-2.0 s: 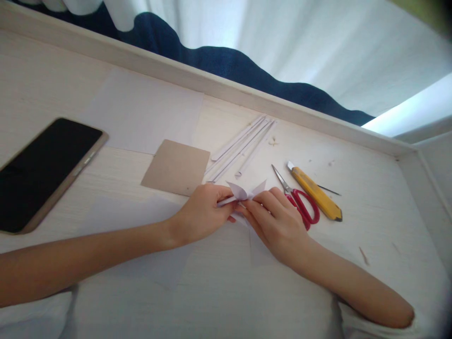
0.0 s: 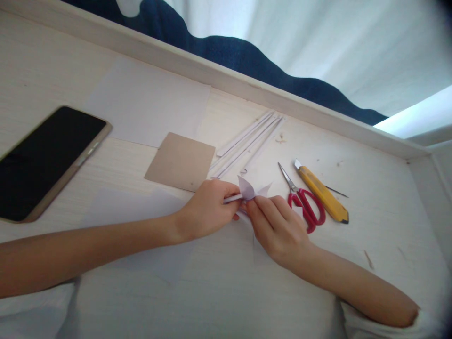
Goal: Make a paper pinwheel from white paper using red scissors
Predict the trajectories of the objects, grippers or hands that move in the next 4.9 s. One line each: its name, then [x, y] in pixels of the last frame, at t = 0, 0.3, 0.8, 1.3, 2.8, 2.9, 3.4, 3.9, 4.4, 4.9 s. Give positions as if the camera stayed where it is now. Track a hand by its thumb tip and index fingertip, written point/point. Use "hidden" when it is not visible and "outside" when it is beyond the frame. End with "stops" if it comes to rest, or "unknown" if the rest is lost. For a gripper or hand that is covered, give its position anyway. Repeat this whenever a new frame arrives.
white paper pinwheel head: [247, 194] [247, 193] [248, 195] [248, 195] [250, 194] [250, 193] [253, 192] [264, 209] [273, 209] [276, 196]
rolled white paper stick: [249, 146] [249, 146] [249, 146] [249, 146] [249, 146] [249, 146] [249, 146] [249, 146] [249, 146] [275, 139]
left hand: [238, 202]/[235, 214] [239, 203]/[235, 214] [238, 203]/[243, 213] [239, 203]/[244, 213] [246, 201]/[257, 202] [246, 201]/[255, 203] [245, 200]/[253, 200] [241, 209]/[262, 210] [243, 225]/[268, 224] [243, 203]/[268, 197]
right hand: [252, 214]/[248, 210] [252, 215]/[247, 210] [252, 218]/[246, 211] [254, 214]/[245, 212] [257, 222]/[250, 208] [257, 222]/[250, 208] [256, 222]/[250, 207] [362, 164]/[351, 148] [270, 121]/[281, 136] [286, 108]/[282, 120]

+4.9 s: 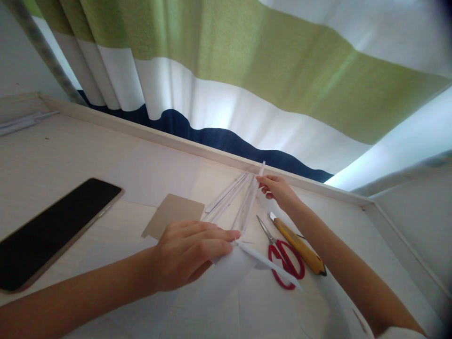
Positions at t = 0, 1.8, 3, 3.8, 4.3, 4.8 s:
white paper pinwheel head: [239, 252] [236, 258] [234, 228] stops
rolled white paper stick: [252, 198] [281, 249] hidden hidden hidden hidden
right hand: [256, 177]/[256, 183] [277, 250]/[258, 237] [233, 244]/[233, 231] [235, 233]/[230, 228] [232, 231]/[228, 229] [222, 239]/[226, 229]

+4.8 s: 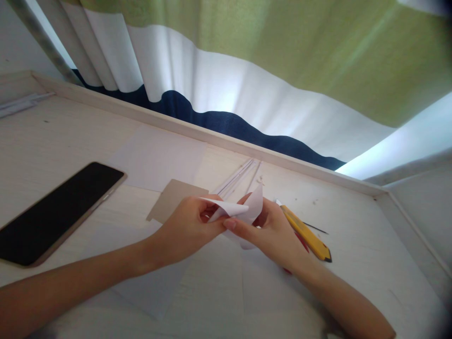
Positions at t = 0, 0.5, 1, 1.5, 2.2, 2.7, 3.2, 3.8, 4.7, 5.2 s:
white paper pinwheel head: [237, 211] [236, 213] [235, 215] [235, 211] [236, 203] [266, 162] [271, 195] [278, 200] [267, 222] [269, 211]
rolled white paper stick: hidden hidden hidden hidden [269, 274] [251, 231] [245, 222] [230, 204] [263, 183] [250, 163]
left hand: [238, 221]/[237, 221] [235, 220]/[232, 221] [232, 222]/[231, 221] [233, 218]/[233, 219] [234, 198]/[233, 204] [255, 242]/[253, 223] [258, 223]/[256, 223] [238, 210]/[239, 209] [265, 234]/[256, 208] [271, 217]/[253, 201]
right hand: [227, 224]/[230, 214] [230, 231]/[232, 217] [229, 233]/[232, 218] [231, 229]/[231, 214] [244, 209]/[236, 203] [274, 175]/[269, 174] [308, 173]/[308, 158] [293, 178]/[297, 171] [288, 183]/[293, 178] [304, 189]/[304, 163]

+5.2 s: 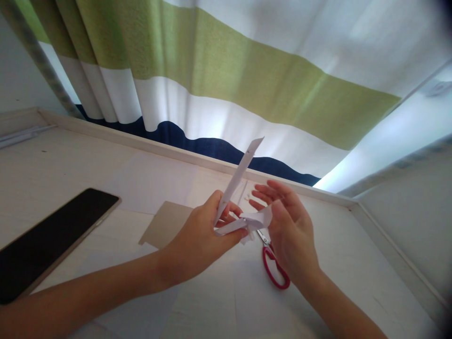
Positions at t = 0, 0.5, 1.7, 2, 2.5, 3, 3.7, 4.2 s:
rolled white paper stick: [233, 186] [233, 178] [225, 171] [232, 170] [239, 172] [235, 169] [232, 167] [245, 169]
left hand: [251, 229]/[237, 216] [250, 226]/[236, 213] [239, 219]/[224, 214] [238, 220]/[224, 217] [239, 222]/[223, 219] [239, 223]/[225, 219] [240, 229]/[227, 219] [243, 235]/[226, 224]
right hand: [273, 204]/[273, 184] [255, 233]/[257, 235] [248, 240]/[253, 235] [250, 238]/[251, 225] [248, 236]/[248, 225] [249, 237]/[251, 230] [245, 250]/[245, 237] [251, 254]/[249, 244]

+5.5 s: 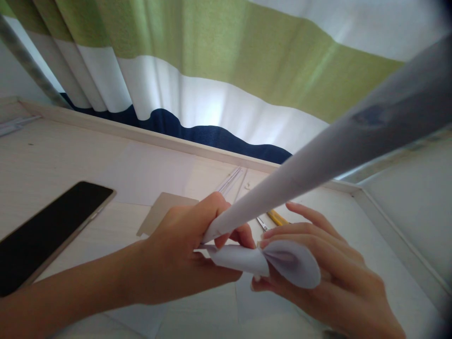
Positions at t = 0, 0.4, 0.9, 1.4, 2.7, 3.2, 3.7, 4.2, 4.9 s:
white paper pinwheel head: [267, 261] [265, 242] [265, 236] [262, 228] hidden hidden hidden hidden [301, 186]
rolled white paper stick: [297, 174] [262, 164] [249, 160] [241, 163] [270, 230] [272, 227] [272, 232] [269, 240] [246, 217]
left hand: [239, 265]/[215, 252] [244, 256]/[226, 239] [246, 247]/[234, 233] [248, 243]/[234, 229] [247, 223]/[236, 254] [240, 225]/[239, 233] [236, 229]/[238, 231] [238, 233]/[239, 235] [252, 220]/[240, 236]
right hand: [264, 275]/[269, 263] [262, 277]/[262, 268] [263, 264]/[259, 264] [260, 259]/[268, 255] unknown

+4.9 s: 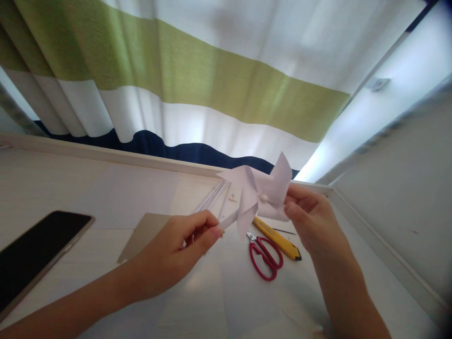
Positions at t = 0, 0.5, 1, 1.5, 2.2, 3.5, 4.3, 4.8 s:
white paper pinwheel head: [261, 195] [228, 176] [186, 166] [193, 179] [199, 191] [203, 188] [206, 184] [211, 178]
rolled white paper stick: [220, 227] [196, 224] [209, 226] [230, 222] [240, 219] [242, 221] [241, 219] [242, 213]
left hand: [225, 229]/[217, 245] [211, 208]/[214, 220] [206, 215]/[210, 209] [201, 225]/[204, 211] [160, 172]/[186, 170] [178, 191]/[187, 191] [194, 214]/[199, 210] [170, 215]/[169, 159]
right hand: [281, 205]/[272, 187] [279, 173]/[269, 169] [237, 212]/[229, 209] [237, 241]/[230, 230] [252, 235]/[244, 228] [254, 238]/[244, 232] [254, 237]/[246, 232] [255, 233]/[247, 226]

